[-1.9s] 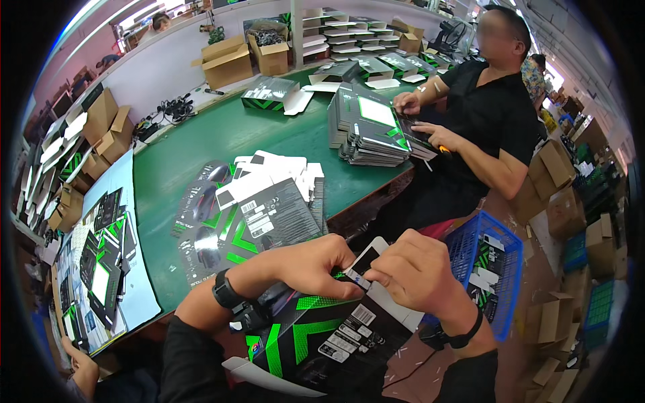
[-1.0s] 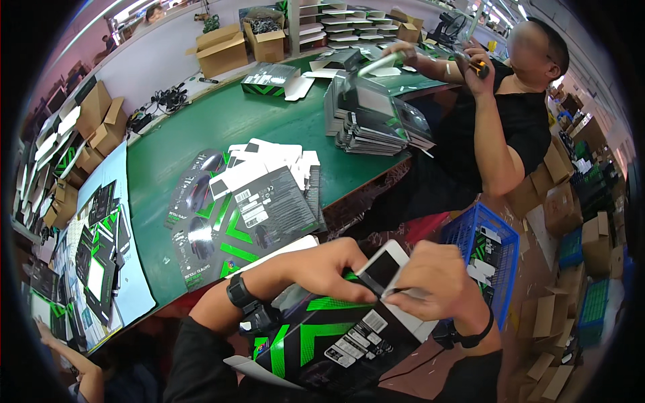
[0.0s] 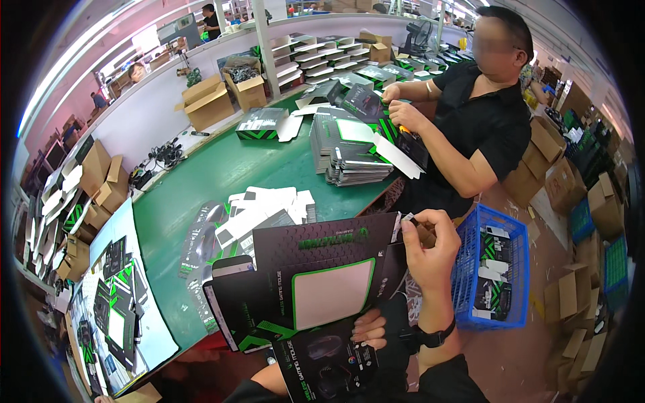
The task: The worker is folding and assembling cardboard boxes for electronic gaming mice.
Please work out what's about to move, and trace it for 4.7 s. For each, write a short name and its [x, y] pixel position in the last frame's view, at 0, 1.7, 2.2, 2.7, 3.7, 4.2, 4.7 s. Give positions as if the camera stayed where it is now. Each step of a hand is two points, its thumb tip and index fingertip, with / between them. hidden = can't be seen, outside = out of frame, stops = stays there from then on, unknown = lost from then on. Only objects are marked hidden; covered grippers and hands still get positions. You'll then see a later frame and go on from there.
black and green mouse box: [312, 302] [325, 303] [321, 304] [324, 302] [294, 306] [294, 309] [297, 296]
small craft knife: [421, 228] hidden [426, 240] [423, 240] [424, 272] [400, 270] hidden
left hand: [357, 310]/[357, 317] [371, 322]/[365, 327] [412, 335]/[405, 339] [398, 320]/[390, 324] [349, 324]/[342, 329] stops
right hand: [407, 223]/[418, 220] [383, 277]/[402, 275] [422, 232]/[429, 235] [409, 237]/[426, 234] [409, 265]/[418, 262] [388, 266]/[406, 261] [377, 279]/[392, 277]

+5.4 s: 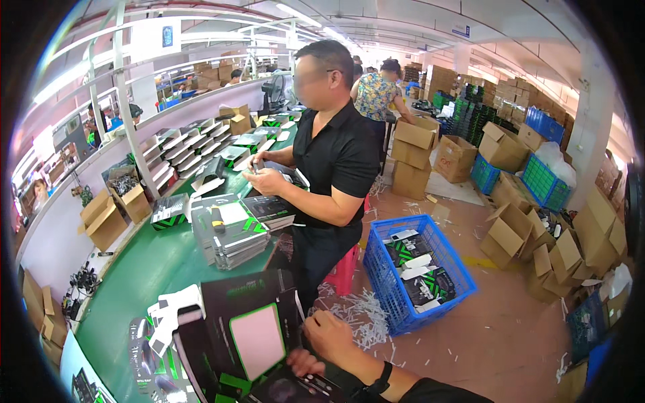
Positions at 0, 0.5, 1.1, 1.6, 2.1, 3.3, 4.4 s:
black and green mouse box: [252, 343] [247, 337] [339, 352] [332, 377] [348, 361] [329, 363] [328, 363]
small craft knife: hidden hidden [413, 302] [346, 346] [356, 339] hidden hidden
left hand: [275, 355]/[276, 361] [275, 340]/[275, 341] [284, 336]/[298, 339] [313, 348]/[299, 358] [350, 380]/[312, 350] [312, 368]/[312, 362] [308, 368]/[313, 360]
right hand: [308, 328]/[313, 326] [375, 322]/[387, 317] [394, 296]/[400, 297] [340, 354]/[342, 340] [341, 345]/[360, 339] [351, 347]/[343, 348] [340, 352]/[345, 346]

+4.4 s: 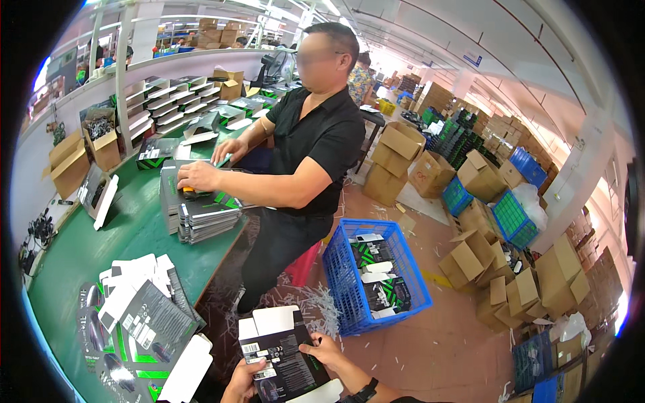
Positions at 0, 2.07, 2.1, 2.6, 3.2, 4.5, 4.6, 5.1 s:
black and green mouse box: [284, 358] [288, 365] [287, 364] [286, 369] [293, 371] stops
small craft knife: hidden [303, 331] [302, 330] [301, 329] [314, 331] [317, 334] [319, 333] [311, 334]
left hand: [264, 361]/[269, 353] [261, 339]/[255, 338] [260, 339]/[253, 336] [258, 341]/[260, 338] [268, 347]/[269, 344] [274, 343]/[273, 344] [276, 342]/[275, 344] [295, 371]/[259, 345]
right hand: [297, 348]/[302, 342] [289, 328]/[287, 326] [289, 328]/[288, 326] [286, 327]/[287, 330] [299, 328]/[299, 330] [301, 333]/[300, 333] [303, 333]/[301, 332] [299, 335]/[305, 332]

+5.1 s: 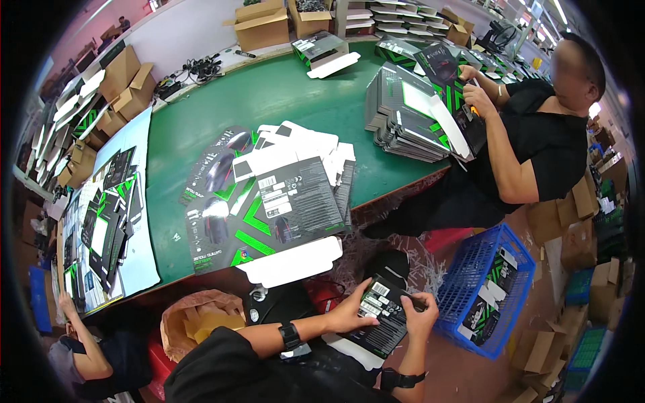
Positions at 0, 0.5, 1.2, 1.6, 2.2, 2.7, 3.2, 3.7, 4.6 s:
black and green mouse box: [375, 320] [343, 189] [266, 70] stops
black and green mouse box: [277, 210] [277, 210] [274, 207] [292, 242] [344, 325] [351, 349] [370, 332] [344, 286] [346, 278]
small craft knife: [418, 303] [429, 321] [386, 302] [403, 281] [423, 310] [436, 303] [462, 287] [482, 273] [440, 273]
left hand: [377, 323]/[370, 279] [336, 184]/[315, 142] [253, 206]/[231, 182] [291, 228]/[275, 198] [374, 298]/[379, 285] [375, 315]/[387, 314] [385, 275]/[399, 274] [393, 297]/[401, 297] [364, 341]/[364, 336]
right hand: [409, 297]/[415, 298] [444, 298]/[442, 292] [379, 303]/[380, 290] [404, 293]/[402, 284] [419, 301]/[425, 298] [420, 293]/[434, 290] [418, 331]/[446, 324] [473, 255]/[480, 261] [424, 255]/[455, 266]

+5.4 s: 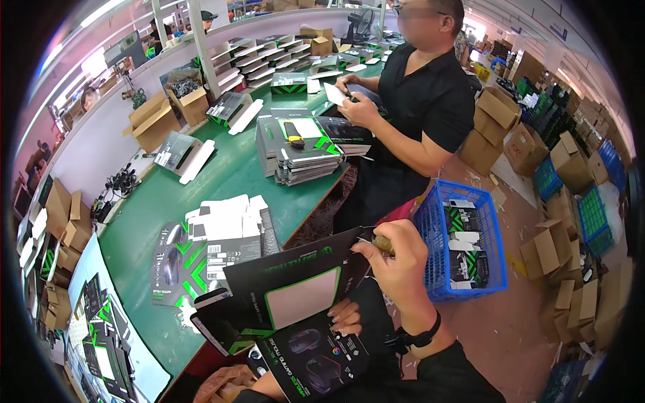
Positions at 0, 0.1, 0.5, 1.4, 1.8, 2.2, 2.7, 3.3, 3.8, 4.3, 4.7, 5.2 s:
black and green mouse box: [297, 302] [296, 301] [278, 303] [279, 296] [278, 300] [290, 285] [243, 255] [335, 321] [382, 292] [354, 301] [353, 302] [344, 300]
small craft knife: [380, 244] [381, 245] [416, 254] [380, 254] [371, 261] [375, 272] hidden hidden hidden hidden hidden hidden
left hand: [340, 309]/[337, 310] [343, 303]/[341, 304] [375, 312]/[375, 316] [328, 314]/[325, 317] [327, 317]/[322, 321] [337, 306]/[336, 311] [239, 236]/[257, 241] [332, 297]/[324, 292] [391, 322]/[378, 295] [337, 303]/[338, 299] [331, 300]/[331, 293] [318, 303]/[315, 291]
right hand: [357, 245]/[379, 236] [358, 246]/[379, 237] [393, 246]/[417, 248] [367, 245]/[372, 244] [355, 262]/[373, 253] [363, 272]/[378, 267] [425, 287]/[433, 279] [348, 315]/[359, 292] [364, 282]/[382, 289] [381, 288]/[380, 287] [376, 289]/[369, 286] [367, 291]/[381, 279]

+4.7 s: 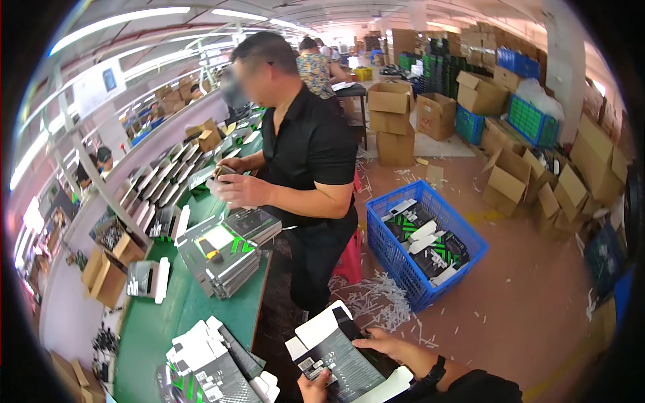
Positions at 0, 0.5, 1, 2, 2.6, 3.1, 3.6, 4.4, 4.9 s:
black and green mouse box: [343, 361] [334, 363] [348, 354] [351, 365] [352, 344] [356, 350] [357, 362] [361, 369] [362, 368]
left hand: [323, 369]/[320, 363] [313, 377]/[307, 367] [327, 367]/[313, 351] [314, 353]/[310, 349] [320, 343]/[315, 338] [327, 342]/[327, 348] [325, 354]/[327, 348] [330, 360]/[332, 361] [336, 360]/[335, 362]
right hand: [353, 342]/[349, 339] [346, 348]/[358, 327] [369, 339]/[375, 334] [347, 328]/[348, 322] [354, 318]/[354, 308] [361, 318]/[359, 324] [351, 334]/[351, 331] [358, 336]/[355, 344] [362, 344]/[361, 345]

